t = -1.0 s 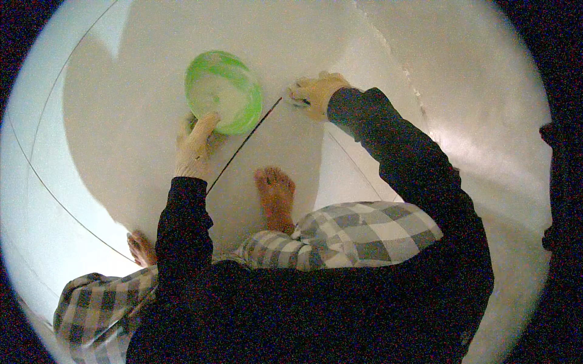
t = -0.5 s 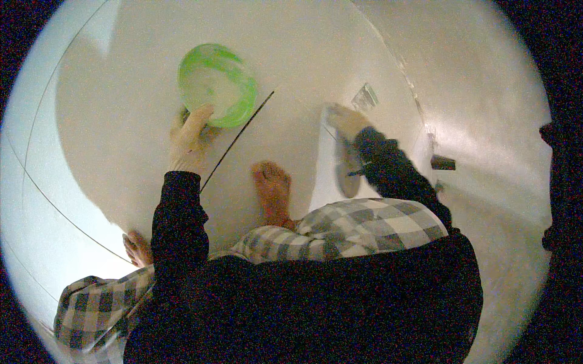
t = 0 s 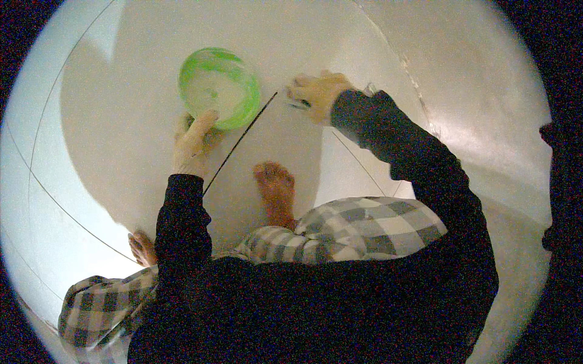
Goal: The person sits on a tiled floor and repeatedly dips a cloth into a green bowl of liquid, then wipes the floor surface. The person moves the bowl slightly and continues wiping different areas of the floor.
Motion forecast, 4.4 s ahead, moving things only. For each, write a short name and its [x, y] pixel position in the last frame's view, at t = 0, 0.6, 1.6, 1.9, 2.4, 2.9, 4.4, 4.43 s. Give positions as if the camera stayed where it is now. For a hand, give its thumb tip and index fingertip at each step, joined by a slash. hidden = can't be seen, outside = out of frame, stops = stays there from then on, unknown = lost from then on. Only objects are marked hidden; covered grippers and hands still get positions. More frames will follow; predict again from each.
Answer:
green plastic bowl: [220, 88] [220, 95] [222, 104] [221, 106] [223, 106] [220, 103] [222, 111] [222, 111]
blue-grey rubber slipper: [301, 104] [297, 88] [373, 152] [354, 174] [372, 150] [371, 162] [386, 128] [386, 129]
left hand: [210, 113]/[205, 107] [175, 114]/[197, 103] [185, 107]/[200, 99] [183, 107]/[198, 100] [188, 113]/[197, 97] [171, 103]/[197, 96] [182, 111]/[199, 105] unknown
right hand: [311, 110]/[297, 98] [309, 103]/[295, 87] [355, 124]/[343, 117] [332, 138]/[330, 121] [336, 124]/[324, 112] [349, 152]/[342, 143] [349, 125]/[332, 111] [347, 125]/[328, 111]

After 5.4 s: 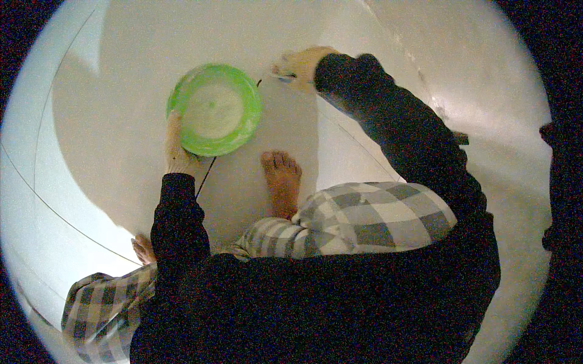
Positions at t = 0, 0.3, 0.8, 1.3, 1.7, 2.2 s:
green plastic bowl: [214, 109] [210, 111] [220, 114] [213, 115] [236, 114] [252, 96]
blue-grey rubber slipper: [286, 77] [361, 144] [374, 129] [369, 151] [343, 129] [309, 140]
left hand: [174, 113]/[190, 102] [169, 113]/[185, 105] [168, 105]/[196, 97] [163, 111]/[189, 100] [199, 109]/[212, 104] [247, 129]/[230, 93]
right hand: [295, 84]/[281, 74] [336, 129]/[324, 116] [345, 115]/[335, 101] [345, 153]/[329, 135] [319, 119]/[306, 103] [260, 108]/[261, 89]

